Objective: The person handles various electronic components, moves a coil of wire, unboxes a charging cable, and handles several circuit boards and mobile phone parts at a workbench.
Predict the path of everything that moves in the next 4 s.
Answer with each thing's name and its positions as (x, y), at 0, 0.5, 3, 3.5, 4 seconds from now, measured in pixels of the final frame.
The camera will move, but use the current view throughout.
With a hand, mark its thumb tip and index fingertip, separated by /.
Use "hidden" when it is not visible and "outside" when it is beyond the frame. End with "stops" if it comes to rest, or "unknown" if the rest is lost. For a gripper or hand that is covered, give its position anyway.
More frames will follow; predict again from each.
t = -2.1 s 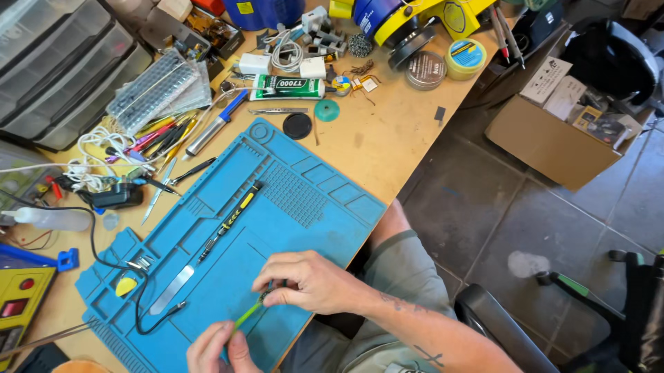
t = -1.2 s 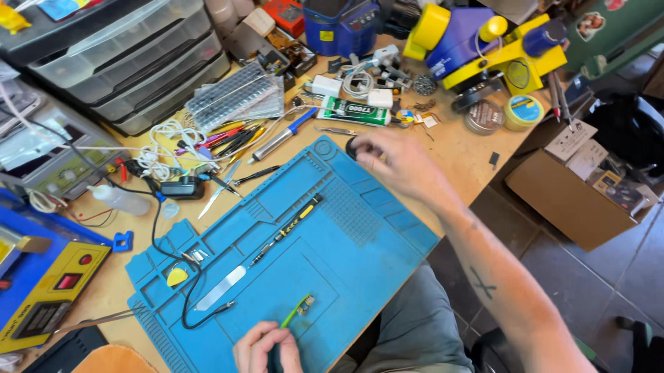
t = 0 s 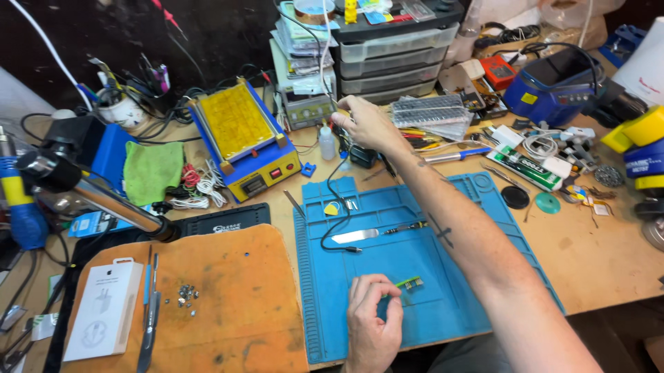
black USB cable: (334, 174) (392, 119) hidden (384, 135) (384, 135)
right hand: (331, 120)/(338, 113) (393, 60)/(391, 65) unknown

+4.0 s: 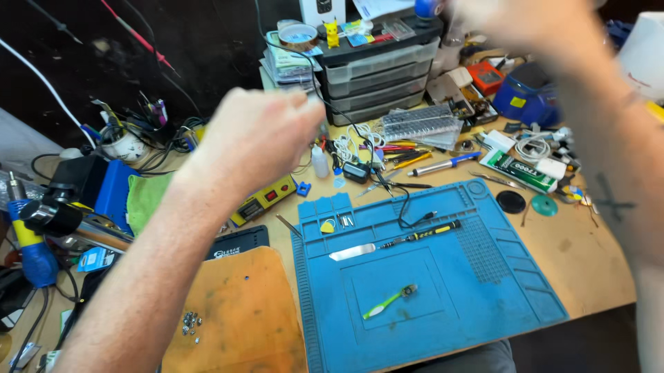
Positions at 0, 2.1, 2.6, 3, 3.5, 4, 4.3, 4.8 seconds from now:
black power adapter: (356, 172) (356, 172) (356, 172) (356, 172) (356, 172) (369, 181) (360, 193) hidden

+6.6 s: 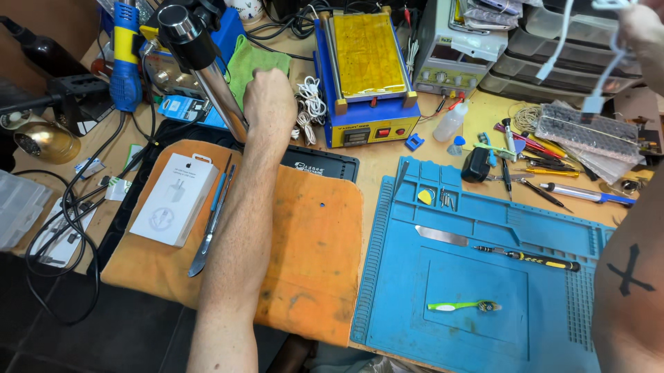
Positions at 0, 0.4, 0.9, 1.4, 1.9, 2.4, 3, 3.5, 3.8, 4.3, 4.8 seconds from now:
white cable bundle: (607, 52) (295, 70) (299, 102) stops
coiled red charging cable: hidden (259, 107) (272, 202) (314, 250) (195, 234) (206, 116) (234, 116) (227, 114) (225, 128) (204, 148) (244, 261)
blue cable packaging box: (190, 110) (190, 110) (190, 110) (190, 110) (190, 110) (190, 110) (190, 110) (208, 131) (218, 143) (204, 161) (269, 288)
tan rubber band: hidden (256, 106) (267, 203) (311, 230) hidden hidden hidden hidden hidden hidden hidden
left hand: (274, 97)/(278, 95) (242, 126)/(245, 137) (261, 234)/(267, 230) (309, 228)/(325, 216) (160, 229)/(185, 231) (212, 134)/(208, 119) (218, 138)/(224, 124) (215, 142)/(229, 123) (205, 153)/(217, 131) (181, 167)/(213, 152) (267, 324)/(294, 262)
right hand: outside/(614, 19) (321, 54)/(317, 44) (276, 191)/(281, 182) (305, 249)/(310, 249) (327, 270)/(340, 274) (306, 83)/(296, 78) (312, 129)/(318, 130) (323, 135)/(323, 133) (325, 134)/(323, 134) (328, 159)/(326, 157) (285, 307)/(265, 225)

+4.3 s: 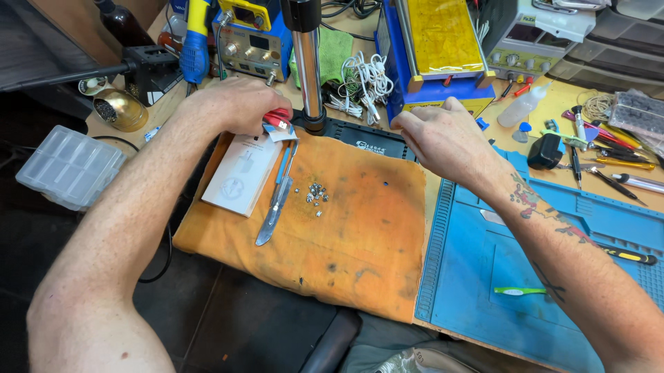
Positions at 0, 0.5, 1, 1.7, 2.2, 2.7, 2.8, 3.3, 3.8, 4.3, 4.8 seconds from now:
coiled red charging cable: (276, 119) (372, 222) (560, 280) (639, 311) (653, 304) outside outside hidden hidden hidden hidden
blue cable packaging box: (280, 131) (499, 300) outside outside outside outside outside outside outside outside outside
left hand: (256, 135)/(285, 123) (401, 281)/(427, 221) (542, 283)/(577, 273) (623, 313)/(628, 290) (648, 318)/(653, 307) (645, 306)/outside outside outside outside (658, 318)/(658, 309) (652, 320)/(657, 307)
right hand: (404, 135)/(400, 133) (387, 272)/(364, 191) (530, 308)/(557, 270) (577, 327)/(610, 287) (597, 321)/(638, 298) (595, 306)/(656, 288) (592, 304)/outside (604, 329)/outside (634, 339)/(655, 334) (570, 340)/(646, 310) (565, 340)/(560, 312)

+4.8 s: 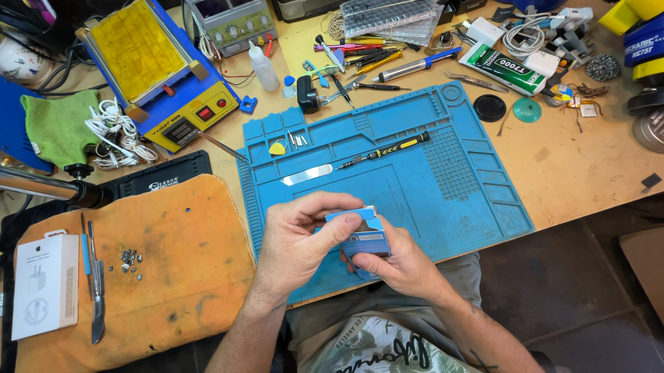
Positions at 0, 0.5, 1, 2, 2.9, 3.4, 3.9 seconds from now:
blue cable packaging box: (362, 238) (377, 238) (396, 223) outside outside outside outside
left hand: (359, 224)/(362, 209) (373, 251)/(375, 214) (352, 248)/(326, 255) outside outside outside outside
right hand: (352, 266)/(347, 242) (361, 262)/(359, 221) (416, 238)/(427, 214) outside outside outside outside

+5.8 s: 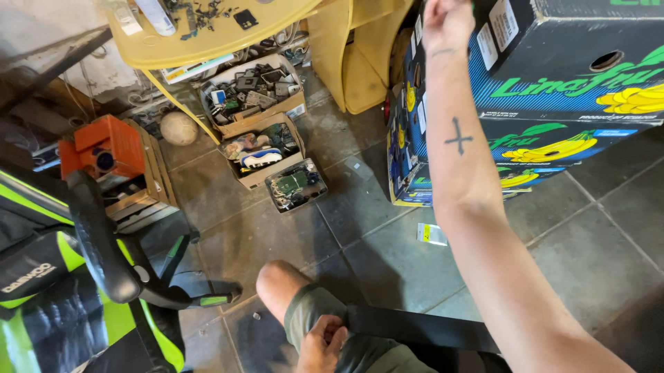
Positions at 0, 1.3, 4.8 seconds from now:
left hand: (345, 336)/(344, 332) outside unknown

